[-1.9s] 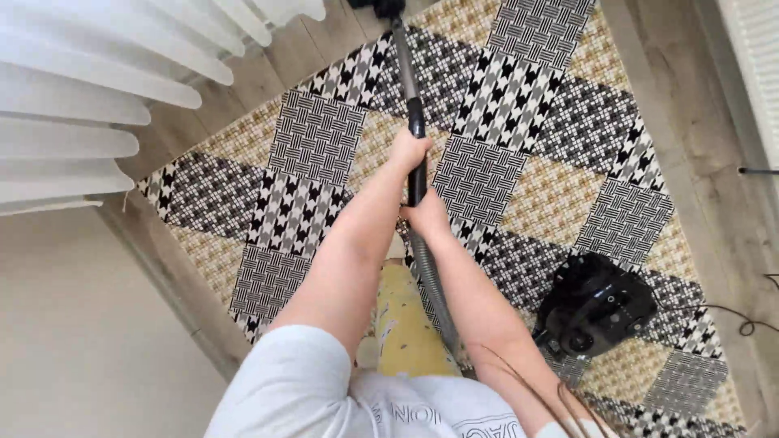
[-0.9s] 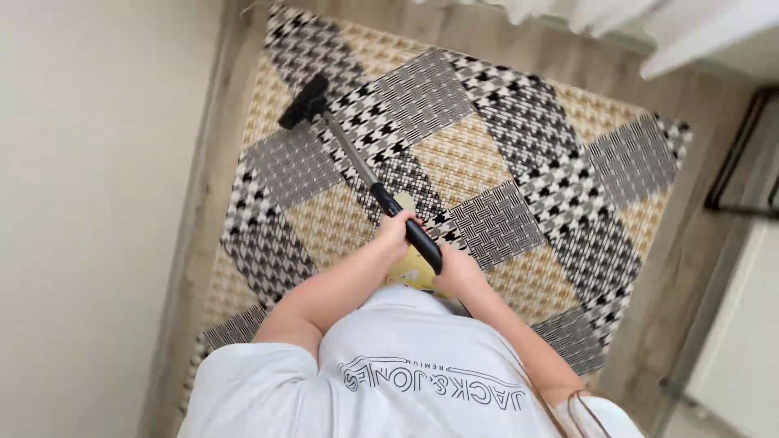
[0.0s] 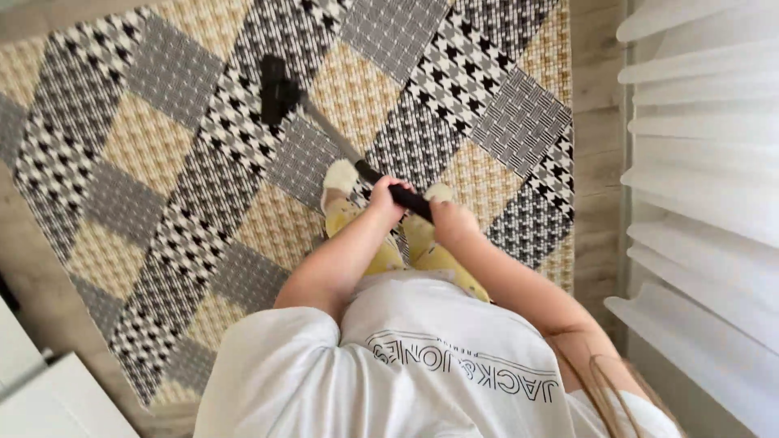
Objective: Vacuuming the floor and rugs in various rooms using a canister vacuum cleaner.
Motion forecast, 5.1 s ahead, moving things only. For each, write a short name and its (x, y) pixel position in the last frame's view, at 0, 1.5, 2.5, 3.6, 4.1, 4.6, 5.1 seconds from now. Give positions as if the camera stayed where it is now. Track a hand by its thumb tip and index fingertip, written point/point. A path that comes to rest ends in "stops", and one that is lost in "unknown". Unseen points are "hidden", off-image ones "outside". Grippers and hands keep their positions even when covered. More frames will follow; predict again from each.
vacuum wand with black handle and floor nozzle: (347, 151) (462, 77) (426, 4) outside outside (285, 98) (181, 170)
left hand: (395, 179)/(396, 183) (525, 121)/(507, 121) (485, 56)/(466, 53) outside outside (355, 46)/(327, 91) (247, 139)/(228, 170)
right hand: (441, 221)/(439, 211) (548, 188)/(552, 165) (513, 120)/(518, 100) outside outside (392, 68)/(384, 52) (270, 160)/(253, 151)

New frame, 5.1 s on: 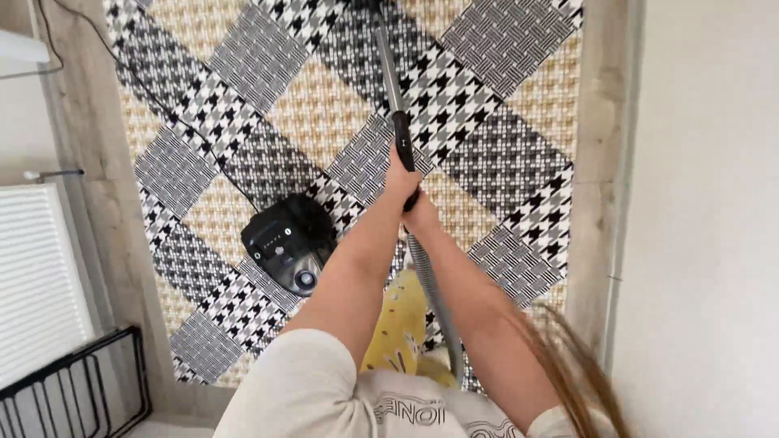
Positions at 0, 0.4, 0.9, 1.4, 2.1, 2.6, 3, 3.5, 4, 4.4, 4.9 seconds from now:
vacuum wand with black handle and floor nozzle: (396, 100) (421, 186) (447, 251) (304, 54) (335, 129) (400, 230) (414, 244) (431, 56) outside outside outside
left hand: (420, 181)/(389, 147) (458, 263)/(425, 229) (523, 347)/(479, 303) (367, 128)/(333, 106) (400, 199)/(374, 187) (471, 300)/(440, 279) (483, 333)/(451, 299) (470, 167)/(443, 134) (443, 56)/(429, 26) outside outside
right hand: (389, 221)/(403, 197) (438, 317)/(450, 281) (516, 423)/(526, 371) (345, 183)/(358, 151) (374, 260)/(392, 228) (445, 385)/(463, 349) (455, 421)/(476, 386) (416, 226)/(445, 207) (399, 108)/(420, 106) (429, 44)/(446, 44) outside

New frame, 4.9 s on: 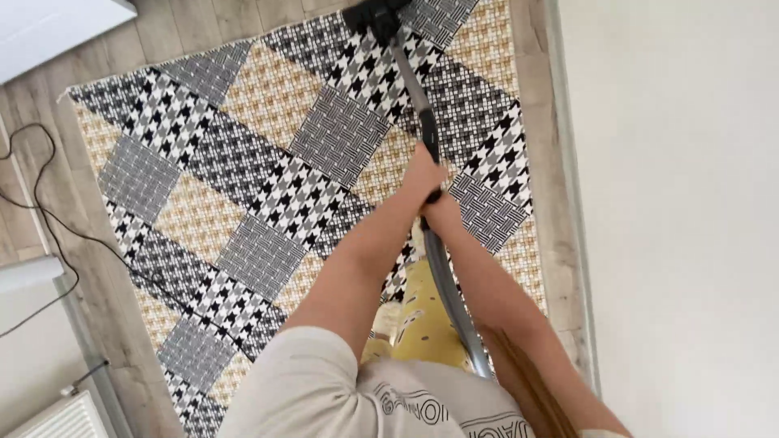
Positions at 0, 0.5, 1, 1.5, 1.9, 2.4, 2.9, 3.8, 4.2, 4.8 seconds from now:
vacuum wand with black handle and floor nozzle: (420, 101) (437, 123) (473, 244) (483, 162) (505, 59) outside outside (462, 57) (264, 179) (168, 199)
left hand: (444, 169)/(419, 144) (467, 218)/(442, 185) (475, 325)/(458, 286) (477, 236)/(462, 210) (503, 146)/(481, 112) (552, 83)/(517, 61) (403, 202)/(396, 198) (395, 260)/(393, 254) (311, 215)/(338, 201) (216, 179)/(219, 193)
right hand: (414, 205)/(427, 202) (443, 268)/(459, 248) (437, 357)/(454, 345) (433, 255)/(444, 241) (467, 169)/(471, 174) (522, 100)/(532, 98) (524, 27)/(536, 33) (621, 176)/(629, 144) (423, 200)/(421, 171) (247, 191)/(241, 171)

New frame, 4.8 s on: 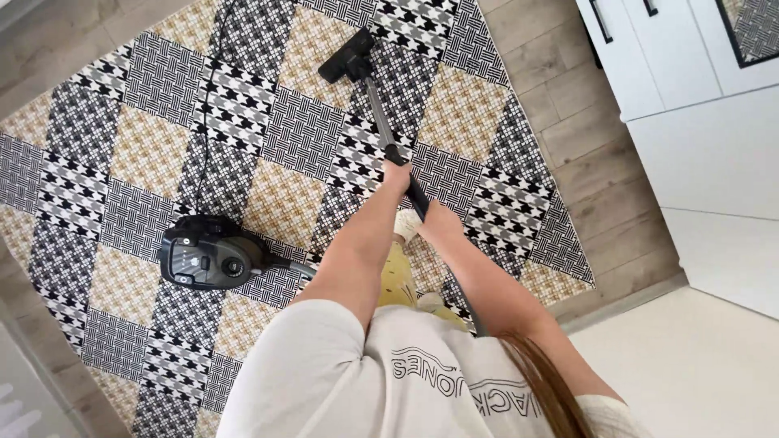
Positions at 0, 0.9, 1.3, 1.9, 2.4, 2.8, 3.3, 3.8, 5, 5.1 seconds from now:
vacuum wand with black handle and floor nozzle: (386, 134) (476, 250) (482, 221) (453, 109) outside outside (402, 167) (403, 185) (422, 360) (412, 354)
left hand: (411, 163)/(397, 162) (506, 276)/(480, 272) (512, 257)/(471, 239) (475, 157)/(450, 139) (435, 26)/(411, 9) (434, 33)/(404, 21) (457, 190)/(433, 195) (450, 195)/(418, 205) (479, 361)/(455, 355) (474, 352)/(452, 347)
right hand: (420, 227)/(433, 214) (532, 360)/(542, 342) (535, 341)/(549, 327) (461, 216)/(473, 206) (421, 68)/(437, 69) (437, 97)/(447, 82) (493, 227)/(493, 210) (484, 243)/(487, 225) outside/(521, 436) outside/(519, 423)

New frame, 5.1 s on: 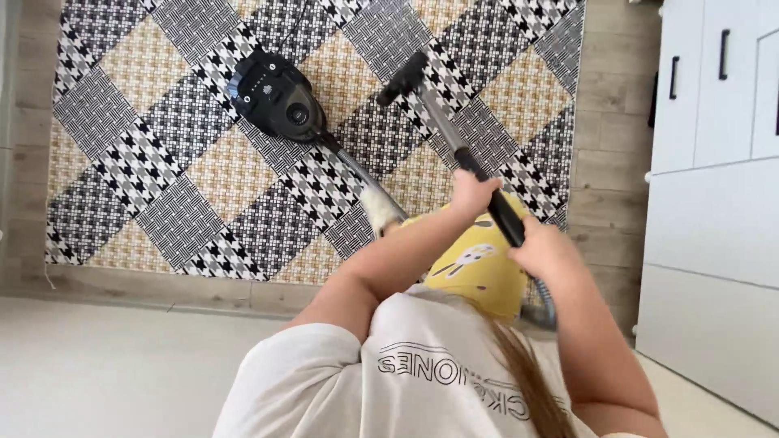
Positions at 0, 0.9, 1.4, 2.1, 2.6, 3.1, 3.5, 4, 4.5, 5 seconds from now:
vacuum wand with black handle and floor nozzle: (454, 141) (442, 56) (432, 44) (399, 4) outside outside outside outside outside outside
left hand: (500, 182)/(476, 181) (464, 111)/(448, 117) (473, 114)/(452, 117) (444, 73)/(426, 76) outside outside outside outside outside outside
right hand: (511, 254)/(525, 230) (446, 122)/(439, 131) (425, 103)/(431, 105) (411, 62)/(415, 54) outside outside outside outside outside outside

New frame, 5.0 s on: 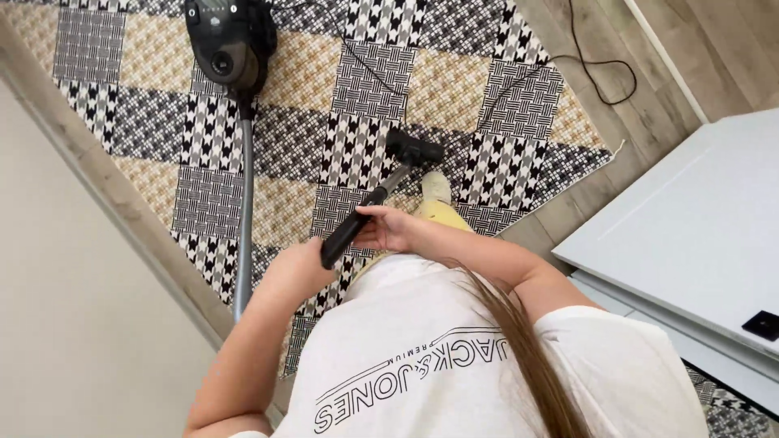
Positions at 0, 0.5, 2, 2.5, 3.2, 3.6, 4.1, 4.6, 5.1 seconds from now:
vacuum wand with black handle and floor nozzle: (386, 187) (348, 195) (333, 11) (333, 112) (323, 109) outside (358, 27) (341, 126) (354, 73)
left hand: (329, 274)/(317, 258) (317, 309)/(296, 298) (343, 98)/(326, 94) (337, 209)/(321, 204) (326, 227)/(308, 224) (355, 80)/(344, 70) (368, 120)/(363, 127) (339, 223)/(335, 228) (341, 196)/(334, 198)
right hand: (359, 210)/(351, 224) (331, 239)/(324, 253) (334, 72)/(350, 75) (331, 170)/(346, 168) (312, 171)/(327, 169) (334, 33)/(345, 37) (355, 82)/(364, 83) (326, 176)/(337, 180) (332, 138)/(346, 136)

